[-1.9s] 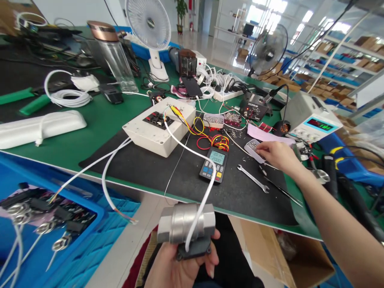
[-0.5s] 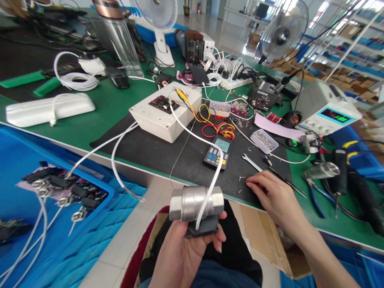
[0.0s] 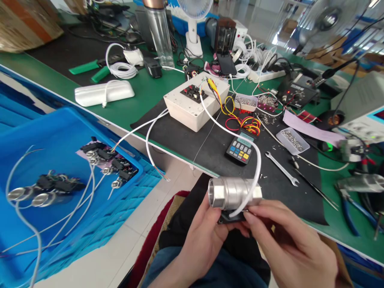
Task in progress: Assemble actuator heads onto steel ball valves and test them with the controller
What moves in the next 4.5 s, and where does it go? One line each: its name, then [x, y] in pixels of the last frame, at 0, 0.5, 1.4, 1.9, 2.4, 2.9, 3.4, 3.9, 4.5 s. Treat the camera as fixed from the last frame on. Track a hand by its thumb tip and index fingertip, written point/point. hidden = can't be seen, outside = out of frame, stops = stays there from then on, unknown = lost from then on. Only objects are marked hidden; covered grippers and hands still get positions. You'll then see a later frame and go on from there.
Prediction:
steel ball valve with black actuator head and white cable: [235, 196] [232, 199] [222, 190] [227, 188] [227, 190] [225, 195] [219, 209] [219, 214] [217, 210]
small silver screw: hidden hidden [255, 189] [231, 218] [223, 209] hidden hidden hidden hidden
small silver screw: hidden hidden hidden hidden hidden hidden [262, 176] [255, 174] [221, 197]
left hand: [221, 200]/[235, 192] [219, 204]/[221, 183] [208, 198]/[214, 182] [212, 199]/[212, 180] [212, 201]/[209, 180] [210, 204]/[213, 183] [222, 216]/[217, 186] [219, 229]/[221, 186] [215, 224]/[219, 185]
right hand: [253, 220]/[252, 217] [240, 227]/[236, 223] [264, 200]/[258, 194] [235, 223]/[233, 220] [235, 217]/[229, 211] [232, 234]/[221, 222] [265, 182]/[270, 177] [257, 183]/[257, 183] [224, 194]/[225, 203]

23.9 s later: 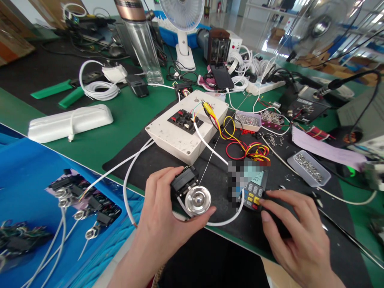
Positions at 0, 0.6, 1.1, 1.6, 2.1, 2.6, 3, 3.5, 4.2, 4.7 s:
steel ball valve with black actuator head and white cable: [194, 195] [194, 196] [194, 196] [194, 196] [180, 192] stops
left hand: [205, 201]/[185, 171] [204, 201]/[184, 171] [205, 201]/[185, 171] [204, 200]/[186, 170] [191, 199]/[177, 166] [192, 198]/[179, 165] [193, 198]/[180, 163] [194, 197]/[181, 163] [194, 198]/[180, 164] [195, 202]/[178, 167]
right hand: [267, 213]/[263, 204] [267, 214]/[263, 205] [267, 213]/[263, 204] [267, 211]/[263, 201] [266, 212]/[262, 199] [266, 212]/[262, 200] [261, 211]/[257, 190] [268, 215]/[263, 202] [253, 210]/[247, 187] [252, 214]/[246, 192]

